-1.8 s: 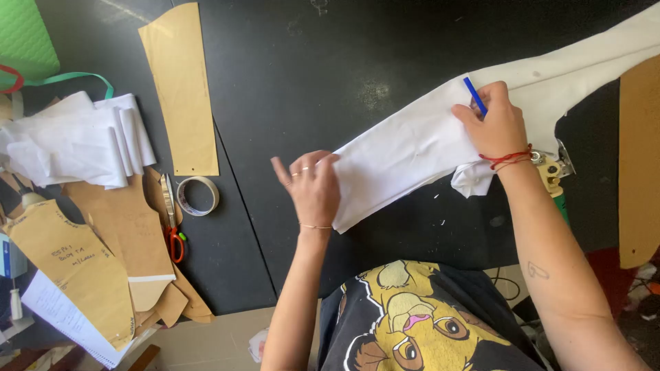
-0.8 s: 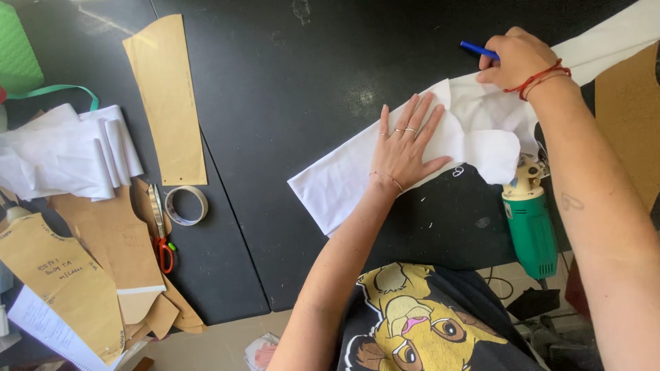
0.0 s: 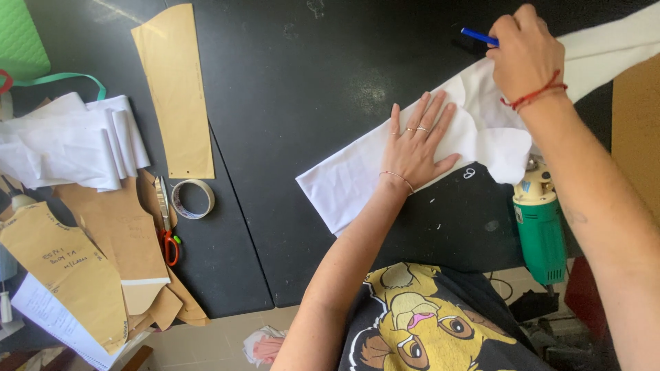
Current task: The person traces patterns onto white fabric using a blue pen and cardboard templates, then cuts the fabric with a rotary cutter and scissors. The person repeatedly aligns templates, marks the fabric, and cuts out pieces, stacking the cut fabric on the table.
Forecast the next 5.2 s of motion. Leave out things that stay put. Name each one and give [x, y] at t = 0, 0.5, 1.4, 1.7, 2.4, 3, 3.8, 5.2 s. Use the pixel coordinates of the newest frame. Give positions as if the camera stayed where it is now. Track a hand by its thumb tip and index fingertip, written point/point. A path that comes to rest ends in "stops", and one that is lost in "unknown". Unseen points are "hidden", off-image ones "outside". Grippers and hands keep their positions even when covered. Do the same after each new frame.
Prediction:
blue pen: [483, 38] [451, 135] [438, 153] [460, 148] [467, 125] [469, 125] [480, 114] [361, 196]
yellow cardboard sleeve template: [177, 91] [177, 91] [185, 76] [399, 144] [380, 151] [384, 148] [373, 155] [383, 149]
folded white fabric sleeve piece: [379, 160] [372, 160] [359, 191] [356, 221] stops
long white fabric remnant: [583, 62] [560, 66] stops
left hand: [461, 156]/[452, 105] [337, 172]/[321, 144] [218, 160]/[196, 118] [322, 202]/[330, 174] [299, 181]/[274, 161] [298, 183]/[287, 162] [439, 153]/[445, 116] [326, 205]/[336, 197]
right hand: [489, 55]/[496, 38] [445, 140]/[445, 153] [418, 153]/[408, 158] [444, 124]/[430, 137] [446, 132]/[455, 122] [446, 131]/[456, 121] [470, 109]/[474, 104] [349, 208]/[347, 203]

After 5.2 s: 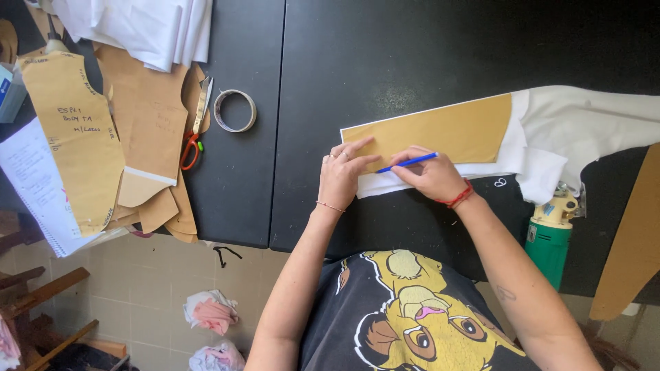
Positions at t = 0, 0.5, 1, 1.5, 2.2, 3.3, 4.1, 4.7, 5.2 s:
blue pen: [407, 163] [557, 160] [601, 217] [582, 219] stops
yellow cardboard sleeve template: [433, 134] [435, 137] [437, 133] outside [637, 256] stops
folded white fabric sleeve piece: [397, 180] [397, 180] [397, 180] [397, 180] [397, 180] [435, 148] [424, 149] stops
green electric rotary cutter: [550, 239] [550, 239] [550, 239] [550, 239] [558, 240] [517, 233] [523, 188] [540, 151] [566, 173]
left hand: [364, 165]/[377, 159] [366, 167]/[377, 146] [374, 161]/[378, 119] [570, 263]/[565, 251] [497, 190]/[494, 139] [472, 181]/[486, 174] [471, 180]/[484, 173] [473, 181]/[479, 178] [474, 193]/[485, 178]
right hand: [393, 169]/[392, 164] [535, 164]/[531, 163] [585, 229]/[591, 236] [622, 256]/[649, 264] [532, 252]/[580, 243] [492, 230]/[523, 221] [500, 185]/[520, 176] [516, 152]/[532, 137] [557, 190]/[568, 168]

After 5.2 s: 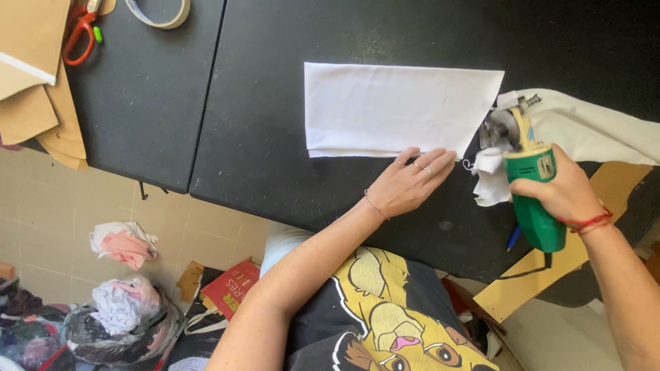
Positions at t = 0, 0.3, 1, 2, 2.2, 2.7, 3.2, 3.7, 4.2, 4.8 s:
folded white fabric sleeve piece: [397, 110] [397, 111] [394, 108] [386, 93] [390, 83] [349, 85] stops
green electric rotary cutter: [529, 173] [528, 166] [505, 149] [407, 124] [385, 120] [352, 118] [453, 227] [421, 233] [444, 237] [451, 220]
narrow white fabric strip: hidden hidden hidden hidden hidden [333, 137] [259, 200] hidden hidden hidden
left hand: [436, 176]/[452, 161] [434, 177]/[450, 163] [425, 182]/[447, 167] [425, 186]/[446, 172] [427, 184]/[450, 169] [406, 197]/[415, 180] [185, 212]/[199, 218] [79, 194]/[61, 180] [197, 134]/[208, 115] [249, 65]/[260, 21]
right hand: [515, 189]/[532, 168] [525, 197]/[524, 152] [506, 182]/[496, 136] [406, 163]/[400, 114] [382, 158]/[376, 111] [331, 164]/[333, 111] [413, 238]/[447, 229] [405, 204]/[415, 209] [408, 246]/[447, 251] [422, 236]/[472, 232]

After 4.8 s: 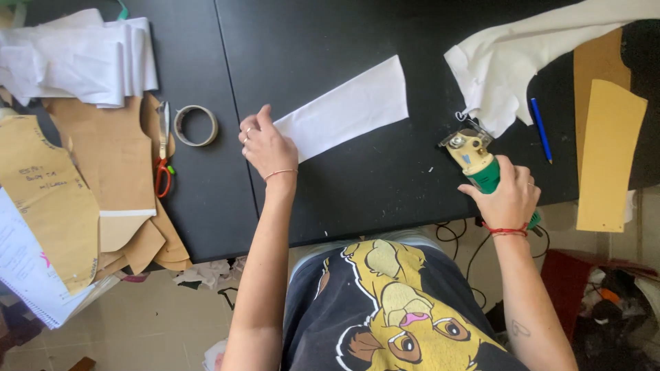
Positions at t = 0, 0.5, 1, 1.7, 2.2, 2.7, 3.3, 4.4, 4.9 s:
folded white fabric sleeve piece: [342, 111] [342, 111] [342, 111] [342, 111] [342, 111] [347, 117] [329, 142] [326, 149] [325, 151]
orange-handled scissors: [164, 157] [164, 157] [164, 157] [148, 164] [189, 165] [325, 225] [342, 242] [314, 228] [296, 223]
small white fabric scrap: [497, 111] [489, 109] [265, 225] hidden hidden hidden hidden hidden hidden
left hand: [270, 139]/[265, 109] [466, 110]/[482, 84] [264, 240]/[260, 233] [138, 311]/[122, 306] [133, 214]/[135, 214] [274, 140]/[268, 138] [291, 184]/[302, 179] [281, 193]/[308, 186] [282, 194]/[309, 186]
right hand: [462, 191]/[497, 163] [472, 188]/[501, 154] [394, 153]/[393, 142] [149, 206]/[134, 189] [203, 190]/[195, 169] [331, 247]/[333, 232] [345, 277]/[363, 247] [321, 260]/[340, 237] [305, 255]/[324, 228]

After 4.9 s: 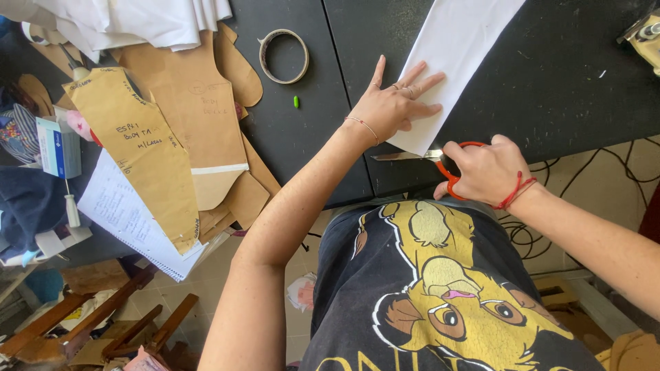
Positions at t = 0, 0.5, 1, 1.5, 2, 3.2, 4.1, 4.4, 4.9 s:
folded white fabric sleeve piece: [452, 60] [453, 59] [456, 51] [457, 52] [454, 34] [412, 15] stops
orange-handled scissors: [435, 158] [424, 155] [421, 154] [413, 160] [556, 89] [563, 73] stops
bunch of cut white fabric pieces: [139, 21] [139, 21] [139, 21] [139, 21] [139, 21] outside outside [53, 49] [55, 29]
left hand: [400, 124]/[438, 109] [402, 124]/[438, 110] [402, 123]/[439, 110] [399, 125]/[438, 112] [410, 159]/[412, 151] outside outside/[100, 1] [7, 42]/outside [22, 4]/outside
right hand: [433, 196]/[461, 161] [420, 191]/[450, 157] [415, 186]/[439, 152] [417, 184]/[433, 164] [553, 122]/[560, 102] outside outside outside [79, 60]/[10, 29]

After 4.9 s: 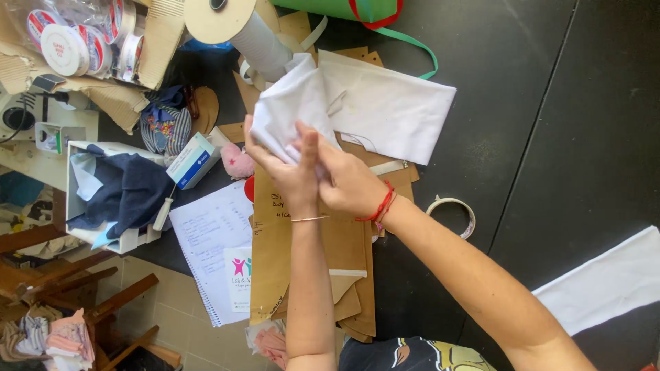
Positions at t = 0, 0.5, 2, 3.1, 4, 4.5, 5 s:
folded white fabric sleeve piece: [598, 286] [598, 286] [570, 299] [535, 255] [398, 104] stops
bunch of cut white fabric pieces: [292, 113] [267, 115] [348, 147] stops
folded white fabric piece: [390, 108] [385, 106] outside [610, 255] hidden hidden hidden
left hand: [317, 127]/[246, 118] [257, 120]/[199, 113] outside [549, 275]/[525, 247] [550, 349]/[556, 320] outside outside
right hand: [322, 179]/[292, 136] [426, 119]/[441, 111] outside [541, 312]/[541, 298] outside outside outside

